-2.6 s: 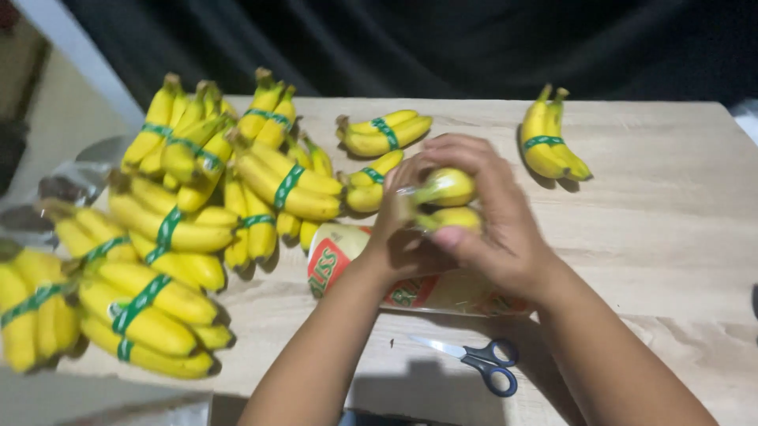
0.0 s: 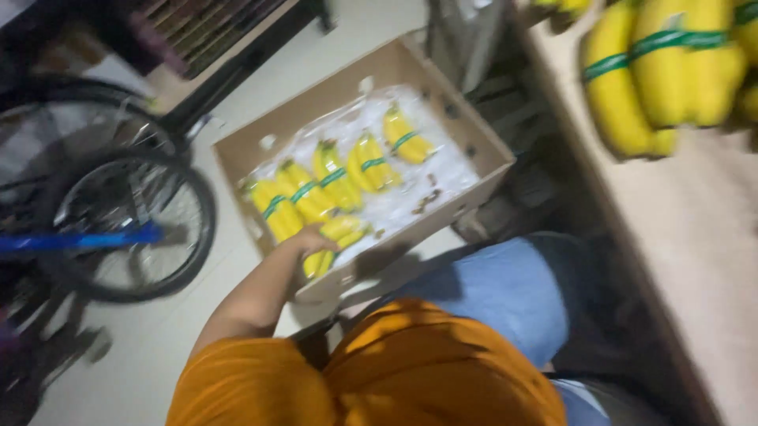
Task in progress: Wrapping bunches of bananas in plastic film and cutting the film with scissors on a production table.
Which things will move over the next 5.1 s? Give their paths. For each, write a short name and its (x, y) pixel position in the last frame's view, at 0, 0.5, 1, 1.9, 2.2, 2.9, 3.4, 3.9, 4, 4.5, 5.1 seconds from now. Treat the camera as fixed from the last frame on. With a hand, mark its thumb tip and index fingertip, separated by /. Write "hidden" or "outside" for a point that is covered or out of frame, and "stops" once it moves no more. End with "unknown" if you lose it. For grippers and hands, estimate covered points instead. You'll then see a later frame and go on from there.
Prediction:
film-wrapped banana bunch with green band: (332, 240) (346, 244) hidden hidden hidden hidden hidden hidden hidden hidden hidden
left hand: (336, 248)/(329, 227) (348, 260)/(354, 260) (423, 169)/(430, 161) outside (709, 365)/(748, 335) (751, 278)/outside outside outside outside outside outside

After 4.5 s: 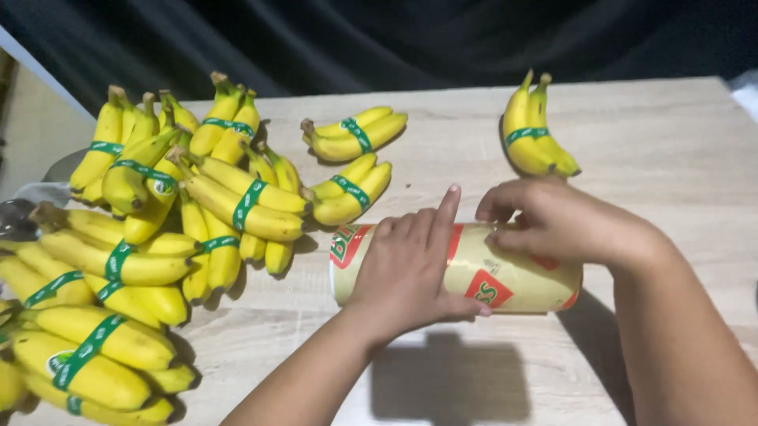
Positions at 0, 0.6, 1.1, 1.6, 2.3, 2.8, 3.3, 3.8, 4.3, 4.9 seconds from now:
banana bunch with green band: (531, 134) (531, 134) (531, 131) (532, 131) (551, 149) (484, 154) (435, 210) (445, 229) (460, 242) (434, 237)
Bliss plastic film roll: (456, 269) (463, 275) (470, 271) (461, 276) (453, 272) (496, 285) (464, 336) stops
left hand: (490, 316)/(452, 188) (474, 244)/(461, 238) (493, 263)/(468, 269) (483, 261)/(469, 273) (454, 253)/(472, 267) (497, 205)/(492, 235) (523, 274)/(546, 299) (554, 302)/(551, 311) (516, 280)/(557, 310) (630, 360)/(606, 369)
right hand: (498, 244)/(482, 227) (511, 234)/(503, 242) (524, 173)/(544, 139) (534, 169)/(549, 141) (528, 188)/(569, 148) (507, 215)/(499, 138) (494, 271)/(444, 222) (494, 273)/(441, 220) (490, 265)/(441, 252) (470, 232)/(451, 224)

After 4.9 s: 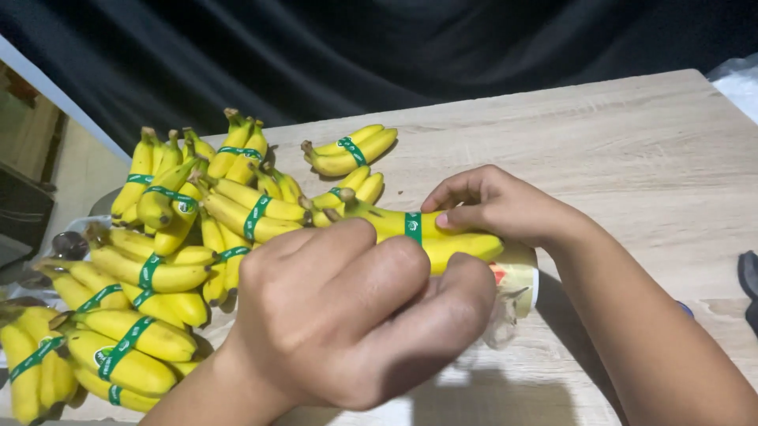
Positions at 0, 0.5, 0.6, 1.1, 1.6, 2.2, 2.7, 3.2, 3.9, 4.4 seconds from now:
banana bunch with green band: (417, 234) (417, 272) (411, 276) (412, 260) (390, 265) (373, 285) (388, 276) (395, 273) (404, 281) (405, 274)
left hand: (454, 262)/(462, 282) (424, 159)/(418, 187) (437, 145)/(406, 154) (421, 124)/(412, 165) (417, 140)/(404, 178) (405, 150)/(388, 182) (406, 155)/(402, 186) (402, 159)/(394, 186) (393, 220)/(392, 208) (354, 238)/(372, 218)
right hand: (438, 223)/(423, 218) (429, 256)/(421, 248) (434, 253)/(428, 253) (440, 203)/(421, 217) (470, 155)/(458, 152) (439, 252)/(467, 248) (541, 168)/(545, 182) (477, 152)/(485, 162) (448, 208)/(455, 223) (456, 187)/(468, 207)

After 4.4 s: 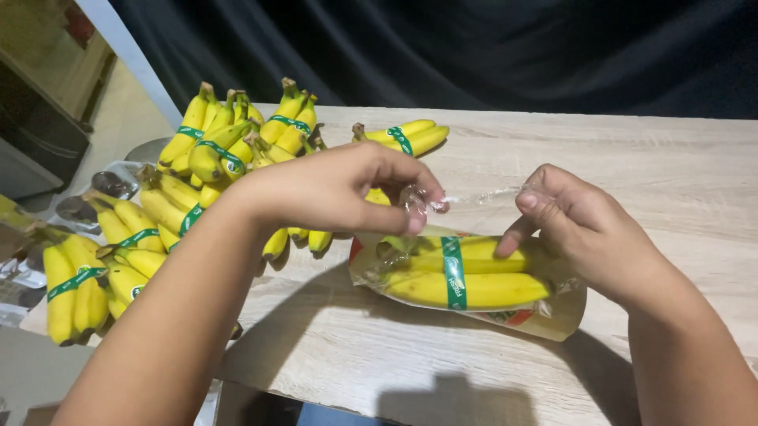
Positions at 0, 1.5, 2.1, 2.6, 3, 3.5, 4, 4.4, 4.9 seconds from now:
left hand: (421, 226)/(436, 210) (363, 228)/(373, 246) (384, 204)/(374, 214) (383, 175)/(382, 187) (389, 191)/(384, 201) (395, 197)/(393, 208) (376, 205)/(387, 220) (368, 200)/(378, 214) (364, 212)/(391, 229)
right hand: (520, 195)/(528, 218) (506, 204)/(510, 229) (498, 208)/(504, 232) (492, 223)/(512, 223) (508, 196)/(517, 207) (553, 158)/(560, 165) (504, 203)/(501, 201) (492, 204)/(473, 207) (471, 237)/(484, 247)

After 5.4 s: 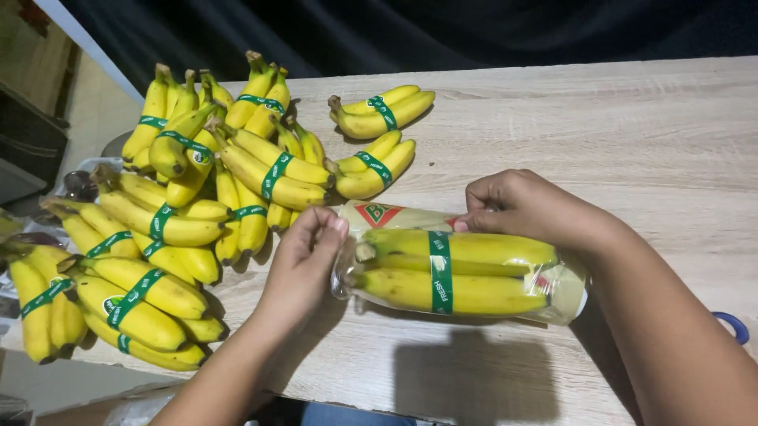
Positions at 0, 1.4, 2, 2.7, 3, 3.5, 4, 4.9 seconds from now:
banana bunch with green band: (444, 272) (429, 299) (426, 298) (431, 275) (432, 266) (420, 249) (419, 261) (417, 257)
left hand: (334, 220)/(339, 226) (442, 327)/(455, 309) (452, 317)/(455, 328) (452, 294)/(457, 274) (458, 309)/(461, 278) (326, 379)/(338, 352) (376, 241)/(362, 244) (349, 246)/(361, 255)
right hand: (463, 230)/(480, 240) (430, 252)/(457, 267) (424, 254)/(423, 257) (462, 305)/(448, 249) (460, 288)/(452, 249) (452, 276)/(438, 240) (450, 286)/(439, 240) (460, 278)/(439, 214)

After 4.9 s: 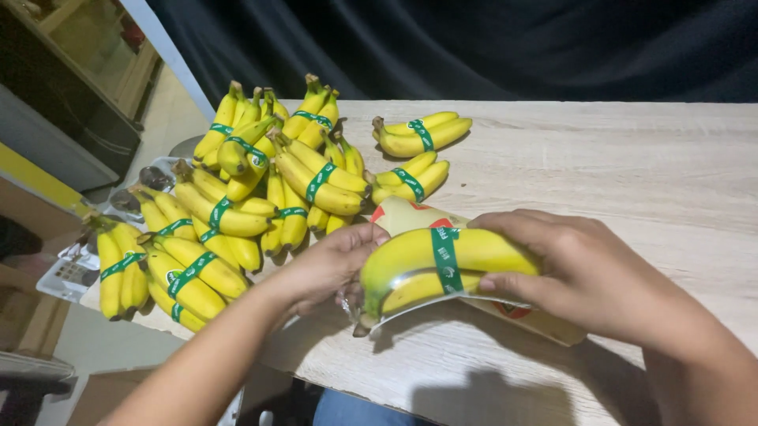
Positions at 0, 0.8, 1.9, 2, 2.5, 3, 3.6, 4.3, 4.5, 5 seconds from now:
banana bunch with green band: (445, 263) (490, 217) (474, 260) (470, 259) (496, 234) (495, 263) (482, 252) (502, 282) stops
blue-handled scissors: (595, 303) (595, 303) (595, 303) (595, 303) (595, 303) (595, 303) (595, 303) (595, 303) (595, 303) (701, 369)
left hand: (383, 248)/(393, 258) (423, 266)/(401, 190) (451, 267)/(458, 223) (453, 268)/(457, 223) (437, 249)/(442, 243) (406, 220)/(415, 227) (534, 305)/(535, 274) (501, 282)/(506, 270) (485, 273)/(504, 263) (466, 288)/(498, 265)
right hand: (483, 282)/(468, 224) (529, 219)/(504, 203) (481, 319)/(478, 206) (483, 325)/(472, 201) (502, 297)/(505, 170) (519, 325)/(490, 207) (527, 313)/(472, 224) (608, 269)/(594, 223) (739, 346)/(733, 319) (753, 402)/(748, 368)

